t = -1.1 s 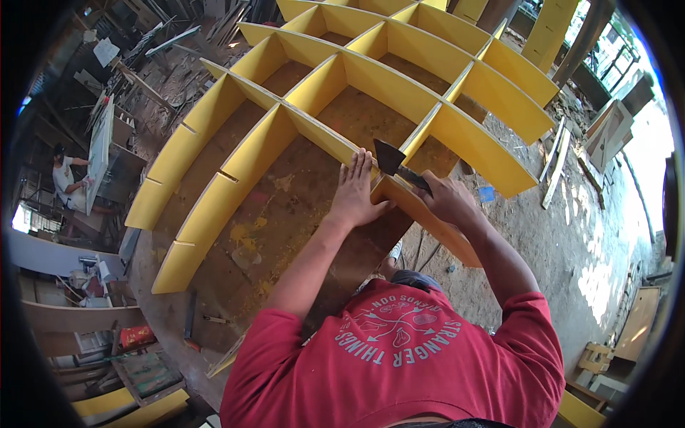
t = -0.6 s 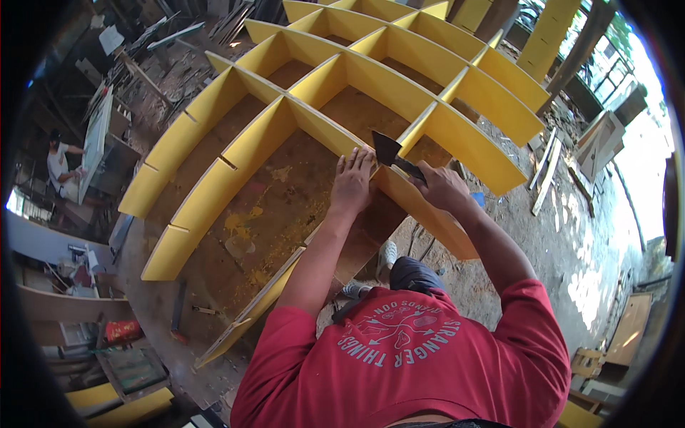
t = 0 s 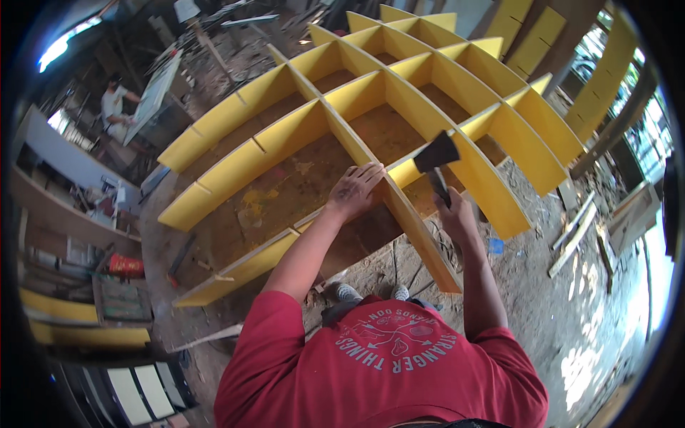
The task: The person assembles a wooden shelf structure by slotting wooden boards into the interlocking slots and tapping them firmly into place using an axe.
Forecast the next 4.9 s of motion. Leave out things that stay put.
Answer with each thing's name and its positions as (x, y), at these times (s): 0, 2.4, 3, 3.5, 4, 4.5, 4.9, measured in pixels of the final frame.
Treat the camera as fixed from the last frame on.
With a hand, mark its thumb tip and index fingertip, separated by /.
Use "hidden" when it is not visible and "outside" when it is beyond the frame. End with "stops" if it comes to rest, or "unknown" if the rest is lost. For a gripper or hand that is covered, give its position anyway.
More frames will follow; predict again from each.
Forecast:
axe with dark handle: (438, 171) (202, 221) (202, 221) (202, 221) (295, 222) (294, 209) (258, 244)
left hand: (371, 195)/(382, 169) (61, 301)/(44, 278) (65, 286)/(46, 266) (59, 302)/(37, 288) (218, 248)/(210, 241) (238, 256)/(237, 255) (257, 274)/(250, 265)
right hand: (434, 198)/(442, 201) (106, 327)/(78, 295) (111, 314)/(83, 272) (101, 344)/(67, 290) (276, 216)/(297, 213) (286, 216)/(290, 215) (245, 263)/(255, 247)

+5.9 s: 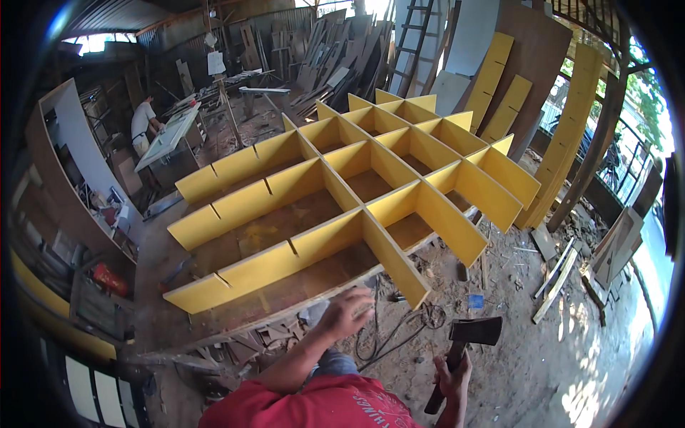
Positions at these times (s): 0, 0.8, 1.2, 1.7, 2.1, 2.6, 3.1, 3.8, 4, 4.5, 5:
axe with dark handle: (458, 353) (565, 291) (563, 250) (557, 194) (553, 168) (544, 148) (539, 140) (530, 127) (531, 127) (535, 126) (546, 127)
yellow board with three slots: (507, 108) (507, 108) (507, 108) (507, 108) (507, 108) (507, 108) (510, 105) (508, 100) (509, 100) (525, 75) (529, 95)
left hand: (371, 312)/(370, 302) (537, 265)/(536, 262) (542, 231)/(538, 228) (546, 185)/(543, 184) (546, 158)/(539, 158) (519, 138)/(513, 137) (517, 123)/(509, 108) (503, 115)/(500, 110) (505, 110)/(502, 112) (528, 74)/(526, 78) (543, 98)/(535, 94)
right hand: (437, 358)/(448, 355) (558, 289)/(557, 289) (560, 250)/(560, 248) (555, 195)/(555, 197) (551, 169)/(552, 170) (544, 148)/(544, 149) (536, 136)/(538, 140) (528, 126)/(529, 128) (531, 127)/(531, 128) (533, 130)/(529, 127) (542, 137)/(541, 131)

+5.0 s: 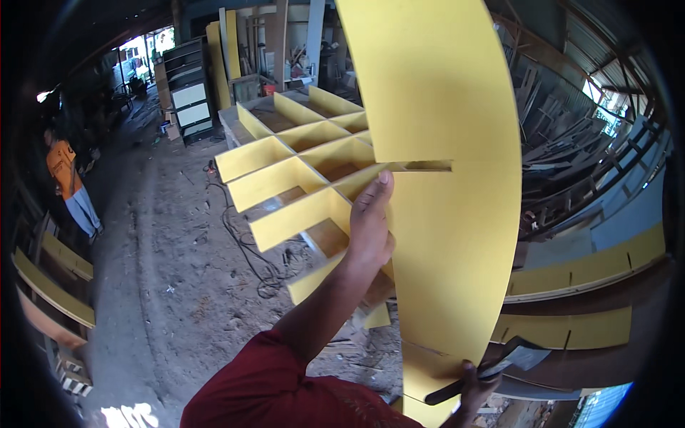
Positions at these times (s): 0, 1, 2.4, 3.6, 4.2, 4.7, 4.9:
axe with dark handle: (492, 369) (283, 184) (255, 134) (197, 155) (168, 176) (193, 164) (212, 159)
yellow board with three slots: (449, 203) (268, 167) (289, 120) (270, 149) (270, 151) (290, 139) (302, 133)
left hand: (383, 177)/(403, 173) (229, 149)/(240, 150) (252, 122)/(255, 126) (309, 118)/(312, 125) (271, 128)/(275, 133) (293, 122)/(298, 126) (305, 119)/(310, 123)
right hand: (468, 366)/(485, 364) (268, 191)/(280, 192) (256, 133)/(253, 137) (204, 151)/(199, 159) (174, 176)/(173, 184) (199, 163)/(199, 168) (216, 156)/(217, 161)

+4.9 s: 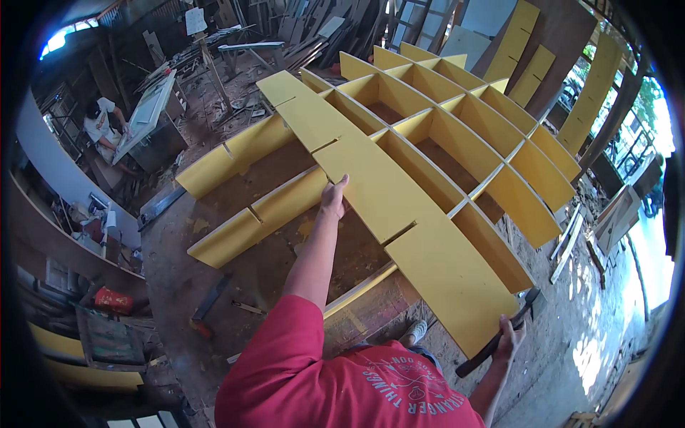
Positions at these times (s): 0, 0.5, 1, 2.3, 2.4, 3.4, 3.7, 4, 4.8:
axe with dark handle: (506, 326) (517, 329) (519, 344) (524, 352) (526, 352) (529, 357) (535, 352) (560, 308) (412, 178)
yellow board with three slots: (380, 187) (391, 194) (393, 212) (372, 203) (375, 203) (379, 195) (379, 190) (380, 191) (366, 170)
left hand: (347, 175)/(349, 171) (345, 182)/(358, 185) (342, 181)/(361, 177) (353, 196)/(368, 195) (353, 194)/(366, 193) (346, 171)/(363, 173) (345, 173)/(362, 169) (346, 172)/(362, 169) (355, 172)/(367, 184)
right hand: (505, 319)/(510, 311) (510, 321)/(519, 316) (500, 345)/(514, 336) (503, 363)/(519, 352) (504, 363)/(521, 352) (501, 369)/(514, 358) (515, 373)/(525, 360) (550, 316)/(554, 315) (403, 205)/(405, 180)

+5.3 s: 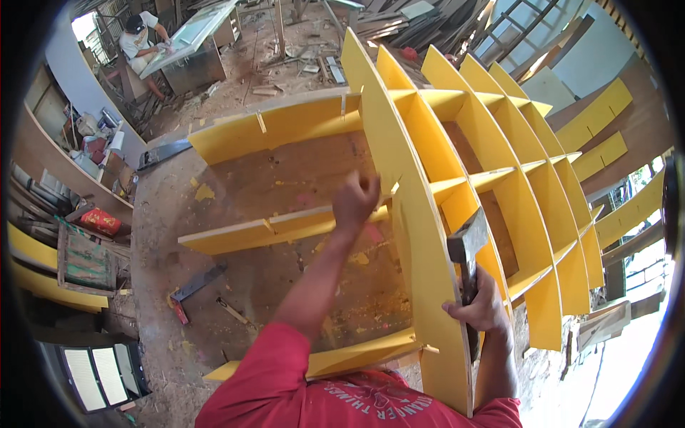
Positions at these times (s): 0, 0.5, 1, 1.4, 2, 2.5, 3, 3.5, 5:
axe with dark handle: (469, 270) (467, 275) (430, 195) (432, 207) (415, 198) (478, 276) (497, 368) (491, 377) (451, 350)
yellow board with three slots: (417, 219) (413, 213) (401, 205) (405, 212) (387, 204) (406, 245) (412, 284) (409, 298) (397, 288)
left hand: (380, 175)/(364, 182) (381, 150)/(384, 187) (366, 148)/(376, 181) (368, 150)/(390, 178) (350, 146)/(372, 159) (454, 242)/(460, 221) (443, 251)/(434, 243) (449, 280)/(436, 275) (443, 286)/(429, 282)
right hand: (446, 304)/(457, 275) (441, 312)/(452, 282) (418, 194)/(412, 207) (414, 208)/(407, 221) (405, 202)/(405, 217) (470, 293)/(480, 287) (482, 384)/(495, 367) (475, 391)/(486, 380) (448, 367)/(460, 353)

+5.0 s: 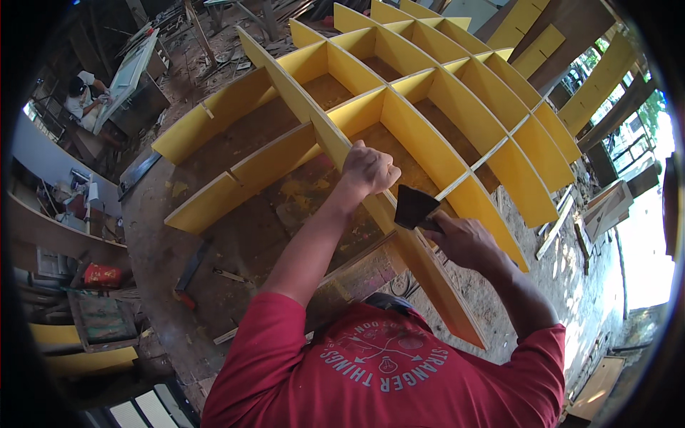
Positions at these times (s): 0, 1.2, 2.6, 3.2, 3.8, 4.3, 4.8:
axe with dark handle: (425, 217) (372, 82) (330, 95) (271, 47) (267, 50) (285, 62) (440, 181)
yellow board with three slots: (359, 187) (342, 150) (322, 127) (309, 110) (304, 110) (312, 117) (312, 117)
left hand: (393, 164)/(383, 169) (395, 176)/(387, 179) (350, 139)/(349, 135) (321, 115)/(301, 89) (316, 116)/(296, 90) (315, 118)/(299, 91) (377, 132)/(375, 104)
right hand: (429, 233)/(437, 220) (384, 103)/(389, 99) (337, 110)/(351, 110) (274, 50)/(286, 51) (273, 56)/(285, 57) (299, 73)/(306, 72) (437, 215)/(444, 209)

